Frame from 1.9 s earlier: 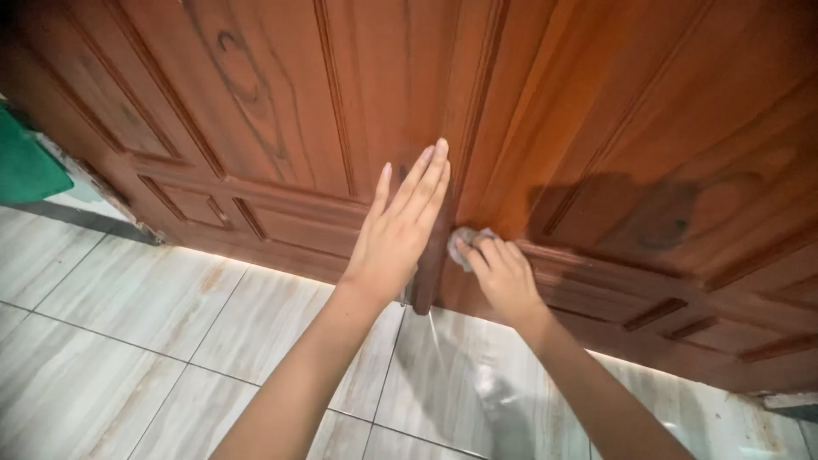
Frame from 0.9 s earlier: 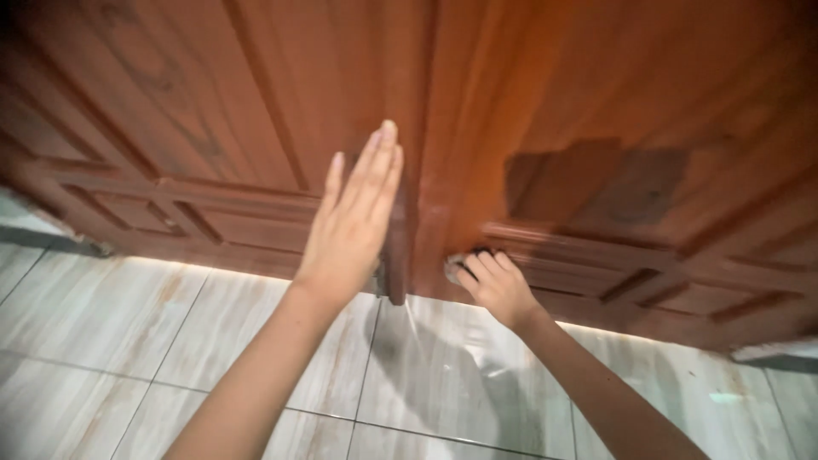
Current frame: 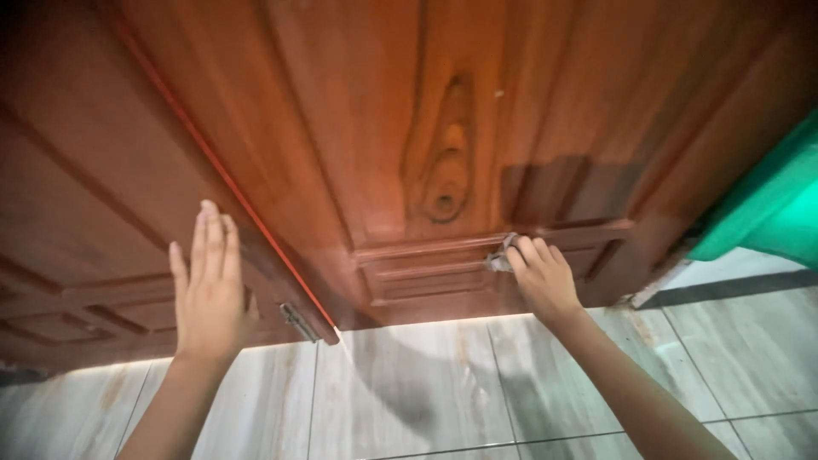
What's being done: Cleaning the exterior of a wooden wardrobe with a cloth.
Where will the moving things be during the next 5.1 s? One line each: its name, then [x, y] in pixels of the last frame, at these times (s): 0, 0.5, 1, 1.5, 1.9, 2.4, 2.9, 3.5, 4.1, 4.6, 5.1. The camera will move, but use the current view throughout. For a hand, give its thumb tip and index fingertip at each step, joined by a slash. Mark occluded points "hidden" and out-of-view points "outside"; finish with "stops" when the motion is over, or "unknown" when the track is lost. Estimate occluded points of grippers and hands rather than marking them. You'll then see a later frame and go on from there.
grey cleaning cloth: [502, 254] [582, 134] [563, 239] [667, 219] [614, 225] [533, 288] [509, 269] [397, 284] [505, 263] [523, 272] [524, 263]
left hand: [242, 294]/[224, 215] [412, 251]/[419, 174] [509, 221]/[564, 176] [498, 217]/[552, 182] [444, 244]/[480, 213] [359, 257]/[380, 214] [347, 270]/[357, 224] [343, 277]/[357, 227] [356, 290]/[355, 228] [360, 294]/[355, 227] [359, 297]/[357, 228]
right hand: [520, 267]/[509, 249] [599, 160]/[596, 125] [575, 258]/[567, 237] [657, 243]/[671, 219] [604, 243]/[617, 224] [537, 300]/[540, 281] [514, 260]/[534, 251] [386, 288]/[404, 271] [508, 260]/[522, 257] [519, 277]/[534, 273] [513, 279]/[520, 269]

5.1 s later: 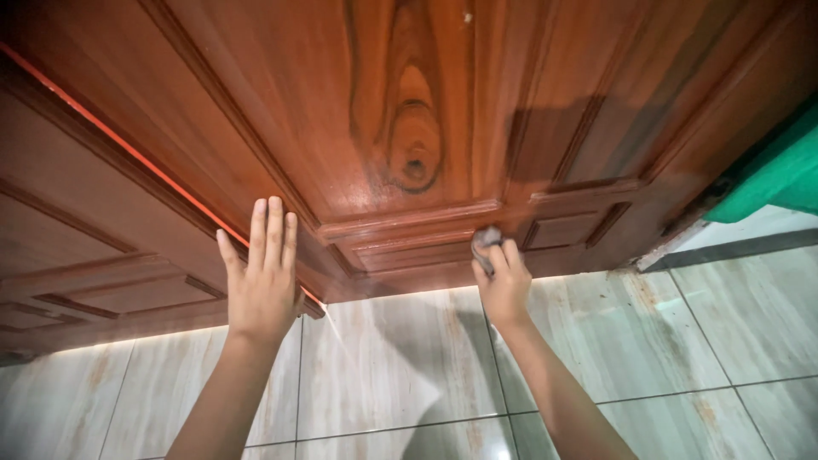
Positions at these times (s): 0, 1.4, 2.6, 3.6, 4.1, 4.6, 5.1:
grey cleaning cloth: [486, 244] [343, 272] [456, 277] [398, 269] [470, 264] [423, 269] [430, 270]
left hand: [298, 288]/[288, 213] [271, 319]/[295, 229] [278, 280]/[297, 222] [265, 291]/[295, 230] [266, 287]/[297, 231] [271, 291]/[296, 231] [279, 290]/[300, 226]
right hand: [474, 262]/[480, 252] [342, 286]/[336, 265] [474, 296]/[446, 275] [397, 286]/[388, 272] [457, 276]/[460, 262] [409, 292]/[404, 277] [432, 299]/[413, 281]

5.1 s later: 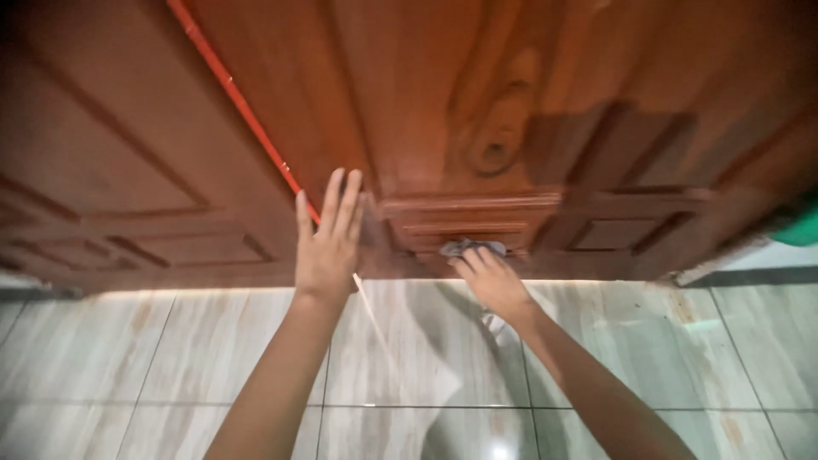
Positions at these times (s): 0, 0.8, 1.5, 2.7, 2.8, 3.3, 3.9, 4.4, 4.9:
grey cleaning cloth: [472, 249] [677, 240] [710, 257] [742, 243] [738, 244] [681, 279] [667, 243] [656, 264] [727, 247]
left hand: [332, 248]/[359, 189] [564, 233]/[607, 191] [597, 217]/[672, 187] [588, 218]/[662, 188] [585, 218]/[658, 189] [595, 218]/[665, 188] [620, 209]/[697, 180] [608, 212]/[681, 183] [598, 212]/[670, 184]
right hand: [470, 278]/[453, 259] [690, 254]/[699, 236] [719, 263]/[735, 253] [728, 226]/[758, 238] [727, 225]/[748, 240] [682, 262]/[688, 267] [655, 239]/[669, 232] [642, 273]/[646, 260] [733, 239]/[752, 235]

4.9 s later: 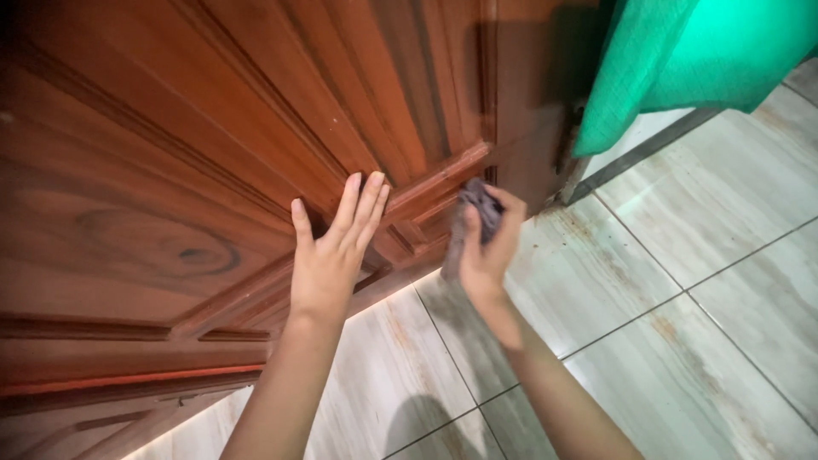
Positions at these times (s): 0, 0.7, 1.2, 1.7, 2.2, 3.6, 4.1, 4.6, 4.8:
grey cleaning cloth: [473, 217] [452, 237] [456, 241] [451, 246] [450, 247] hidden outside hidden hidden
right hand: [473, 207]/[489, 194] [449, 231]/[453, 225] [454, 236]/[462, 228] [450, 243]/[461, 233] [447, 252]/[457, 232] unknown

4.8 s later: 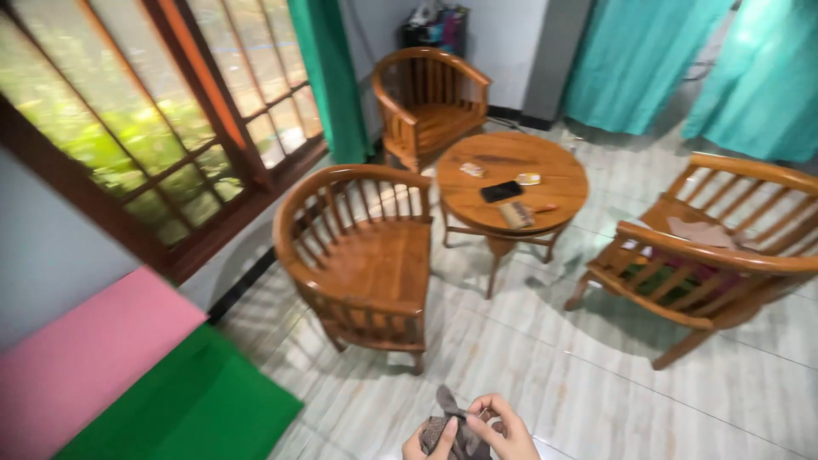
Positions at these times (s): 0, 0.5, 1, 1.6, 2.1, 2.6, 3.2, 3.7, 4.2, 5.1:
grey cleaning cloth: [454, 429] [559, 398] [594, 340] [582, 312] [545, 319] [535, 343] outside outside outside hidden
left hand: [452, 425]/[450, 421] [548, 387]/[543, 389] [566, 322]/[569, 329] [548, 300]/[557, 303] [530, 318]/[530, 316] [495, 362]/[482, 353] outside outside outside unknown
right hand: [470, 422]/[471, 406] [588, 383]/[581, 386] [637, 320]/[630, 321] [619, 294]/[605, 295] [563, 311]/[553, 308] [537, 334]/[529, 339] outside unknown

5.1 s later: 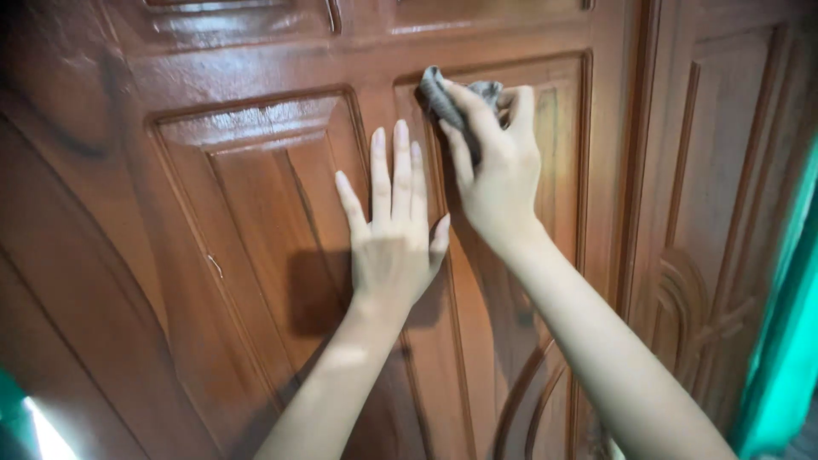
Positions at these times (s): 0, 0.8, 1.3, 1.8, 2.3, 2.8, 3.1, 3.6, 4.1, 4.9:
grey cleaning cloth: [456, 105] [450, 183] [450, 170] [458, 128] [460, 117] [449, 131] [442, 131] [408, 136] [451, 142] [488, 113]
left hand: [445, 218]/[412, 148] [406, 195]/[397, 129] [416, 190]/[398, 132] [424, 192]/[406, 128] [425, 193]/[407, 129] [412, 197]/[393, 136] [404, 207]/[372, 141] [389, 214]/[363, 147] [374, 209]/[348, 179] [348, 216]/[317, 143]
right hand: [452, 124]/[458, 86] [446, 193]/[442, 157] [441, 185]/[439, 152] [451, 148]/[450, 116] [455, 145]/[449, 105] [448, 156]/[441, 118] [443, 151]/[438, 116] [416, 158]/[407, 118] [446, 166]/[430, 125] [477, 122]/[481, 89]

